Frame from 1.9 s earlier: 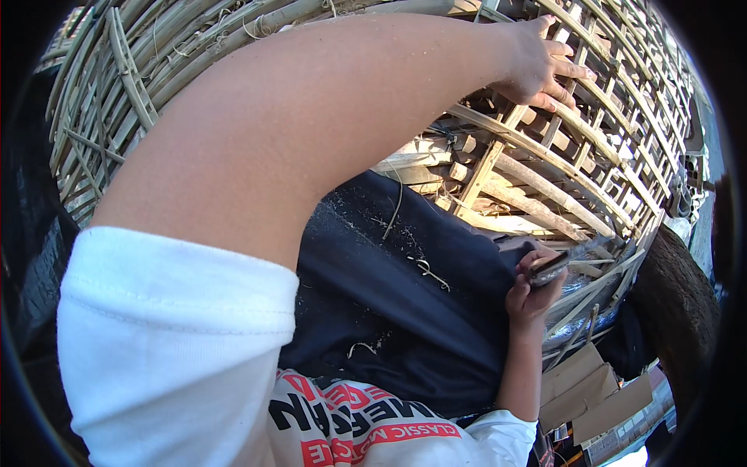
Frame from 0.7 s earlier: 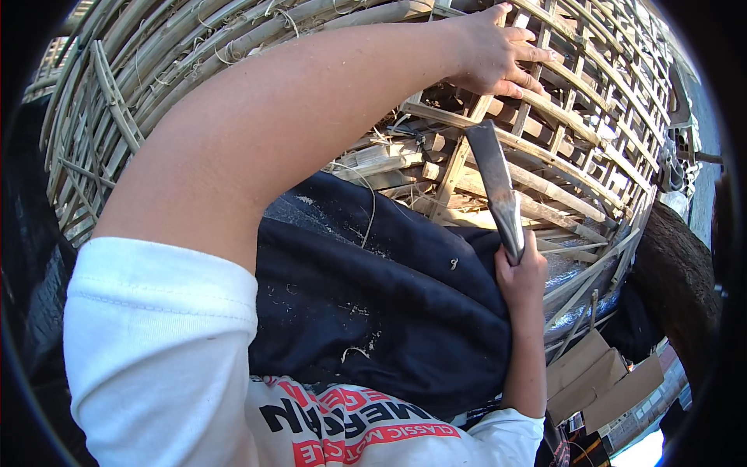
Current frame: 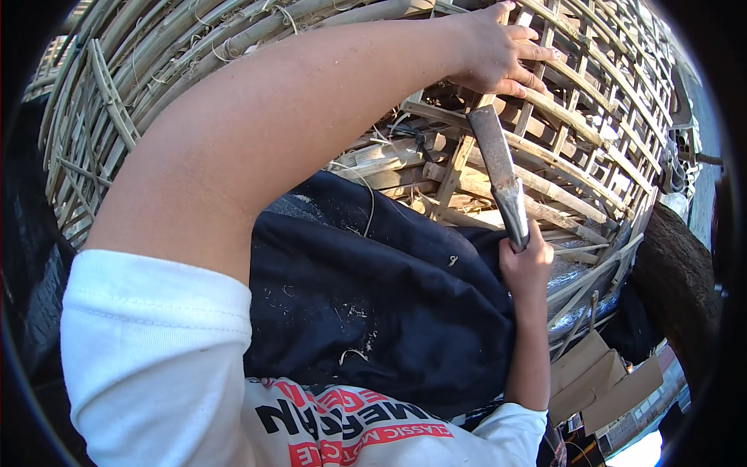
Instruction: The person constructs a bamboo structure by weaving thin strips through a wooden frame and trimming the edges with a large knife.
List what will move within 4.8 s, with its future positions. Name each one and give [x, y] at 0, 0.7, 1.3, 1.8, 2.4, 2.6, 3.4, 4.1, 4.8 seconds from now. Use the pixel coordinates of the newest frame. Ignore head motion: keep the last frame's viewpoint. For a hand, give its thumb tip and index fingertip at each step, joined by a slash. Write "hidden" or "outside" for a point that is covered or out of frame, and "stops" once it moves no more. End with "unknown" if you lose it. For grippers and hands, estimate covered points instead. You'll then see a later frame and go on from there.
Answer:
large knife with metal handle: [504, 184] [516, 188] [511, 178] [512, 187] [558, 219] [528, 179] [504, 202] [505, 183] [519, 184]
right hand: [511, 235]/[520, 231] [523, 235]/[530, 224] [526, 231]/[535, 220] [529, 240]/[538, 232] [527, 238]/[538, 230] [529, 234]/[540, 221] [525, 251]/[533, 239] [519, 235]/[531, 220] [529, 237]/[542, 222]

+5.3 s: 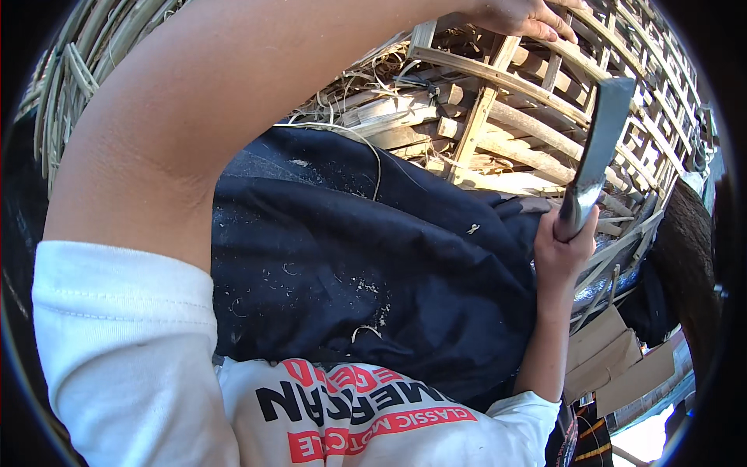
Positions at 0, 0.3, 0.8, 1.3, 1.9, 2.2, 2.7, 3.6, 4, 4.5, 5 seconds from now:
large knife with metal handle: [589, 173] [520, 143] [553, 141] [551, 157] [520, 169] [489, 154] [484, 152] [484, 118] [485, 115] [480, 114] [480, 109]
bamboo lattice panel: [595, 44] [587, 42] [606, 45] [611, 5] [627, 29] stops
left hand: [553, 39]/[570, 30] [552, 34]/[569, 27] outside [417, 30]/[408, 22] [407, 9]/outside [364, 18]/outside [336, 188]/[347, 146] [351, 181]/[358, 150] stops
right hand: [544, 211]/[559, 195] [544, 209]/[557, 192] [541, 221]/[557, 206] [508, 215]/[516, 217] [493, 219]/[499, 225] [479, 208]/[495, 217] [479, 204]/[499, 203] [476, 158]/[480, 170] [479, 148]/[494, 164] [469, 157]/[472, 165] [471, 148]/[495, 167]

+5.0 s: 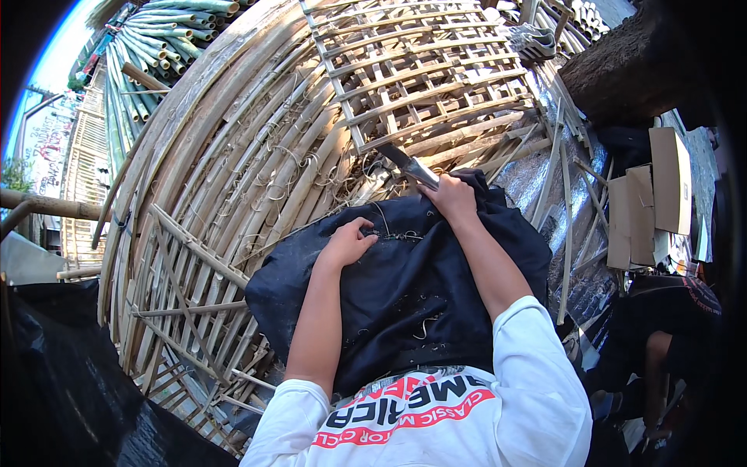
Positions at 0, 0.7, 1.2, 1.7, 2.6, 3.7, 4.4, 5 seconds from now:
large knife with metal handle: [410, 166] [440, 165] [454, 127] [409, 62] [435, 21] outside [281, 105] [452, 152]
bamboo lattice panel: [420, 58] [420, 58] [420, 58] [413, 53] [427, 33] outside [273, 133] [348, 166]
left hand: [374, 240]/[369, 226] [364, 227]/[356, 216] [342, 89]/[328, 89] [330, 56]/[325, 68] outside unknown
right hand: [420, 186]/[443, 187] [455, 197]/[471, 195] [453, 165]/[463, 173] [414, 101]/[425, 106] [455, 72]/[461, 64] [506, 27]/outside [373, 119]/[360, 95] [503, 198]/[502, 182]

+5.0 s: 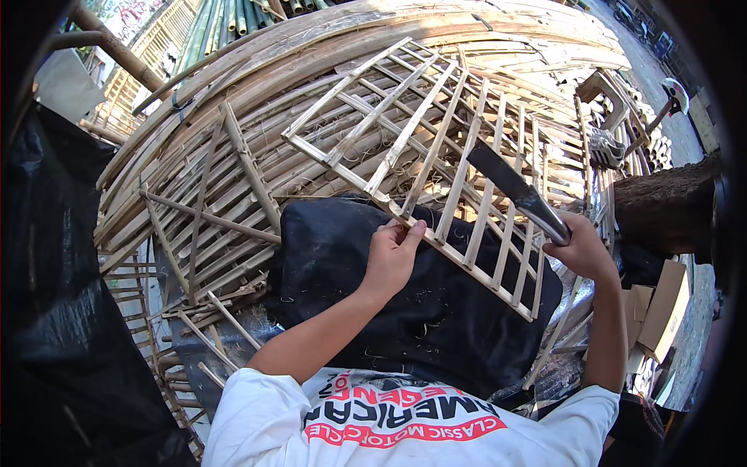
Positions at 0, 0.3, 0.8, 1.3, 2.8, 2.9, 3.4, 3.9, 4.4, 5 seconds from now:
large knife with metal handle: [522, 195] [540, 291] [532, 318] [539, 332] [554, 331] [551, 332] [577, 343] [553, 368] [529, 371] [533, 370]
bamboo lattice panel: [438, 163] [460, 186] [466, 197] [465, 194] [472, 207] [476, 212] [482, 244] [494, 259] [496, 259] [496, 245]
left hand: [420, 222]/[422, 235] [465, 285]/[462, 291] [450, 332]/[460, 308] [437, 317]/[446, 292] [369, 235]/[377, 249] [367, 239]/[374, 255] [381, 291]/[385, 303] [413, 339]/[415, 344] [428, 350]/[430, 354] [441, 131]/[427, 121]
right hand: [544, 247]/[547, 236] [493, 329]/[498, 326] [484, 334]/[495, 334] [493, 338]/[506, 334] [521, 321]/[527, 328] [521, 320]/[527, 327] [541, 330]/[548, 337] [526, 359]/[527, 364] [490, 366]/[498, 370] [489, 365]/[502, 369]

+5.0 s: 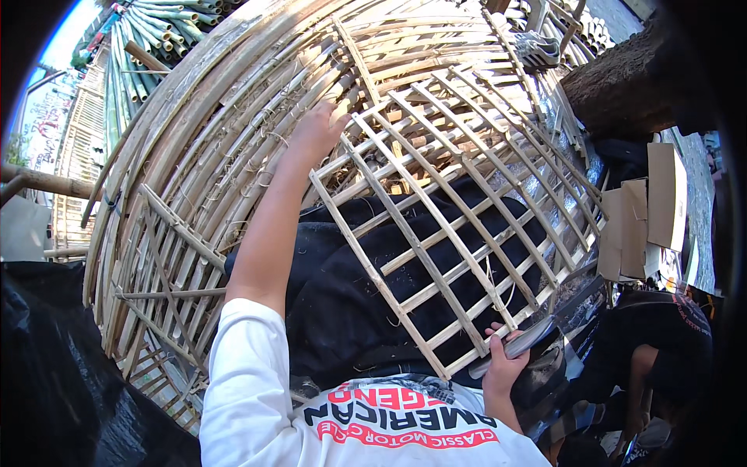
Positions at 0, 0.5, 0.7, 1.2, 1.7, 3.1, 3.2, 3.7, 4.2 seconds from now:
large knife with metal handle: [544, 328] [556, 347] [557, 344] [555, 105] [395, 47] [404, 52] stops
bamboo lattice panel: [458, 210] [468, 213] [455, 198] [367, 106] [303, 97] [311, 105] stops
left hand: [350, 116]/[334, 111] [360, 108]/[345, 126] [336, 99]/[325, 120] [207, 127]/[229, 143] [192, 168]/[198, 176] [398, 156]/[390, 139] [398, 156]/[390, 140] [399, 153]/[393, 138] [399, 156]/[398, 125]
right hand: [495, 338]/[511, 337] [507, 353]/[523, 349] [511, 350]/[526, 348] [521, 150]/[528, 137] [404, 87]/[405, 77] [410, 94]/[413, 86] stops

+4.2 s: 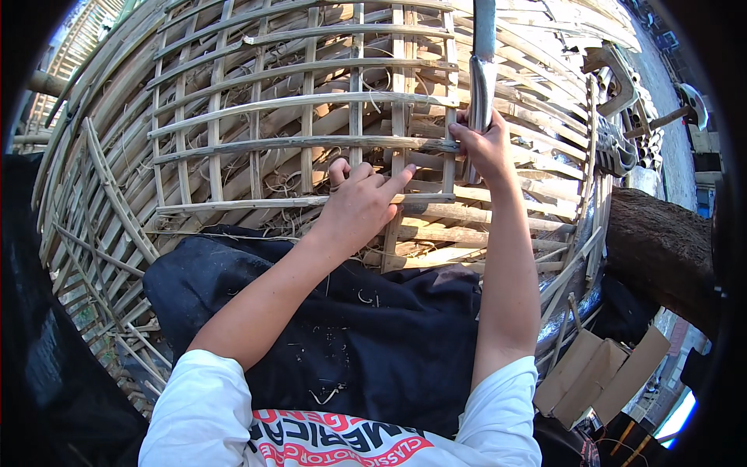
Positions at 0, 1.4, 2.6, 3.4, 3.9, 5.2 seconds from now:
large knife with metal handle: [482, 72] [466, 168] [484, 248] stops
bamboo lattice panel: [301, 84] [292, 83] [291, 93] [319, 102] [295, 103] [297, 107]
left hand: [391, 209]/[411, 170] [391, 202]/[402, 175] [390, 196]/[397, 179] [375, 190]/[385, 172] [385, 196]/[393, 179] [389, 205]/[398, 187]
right hand: [452, 126]/[461, 118] [426, 212]/[439, 223] [498, 280]/[506, 274] [504, 342]/[509, 337] [502, 342]/[507, 343] [410, 206]/[413, 199]

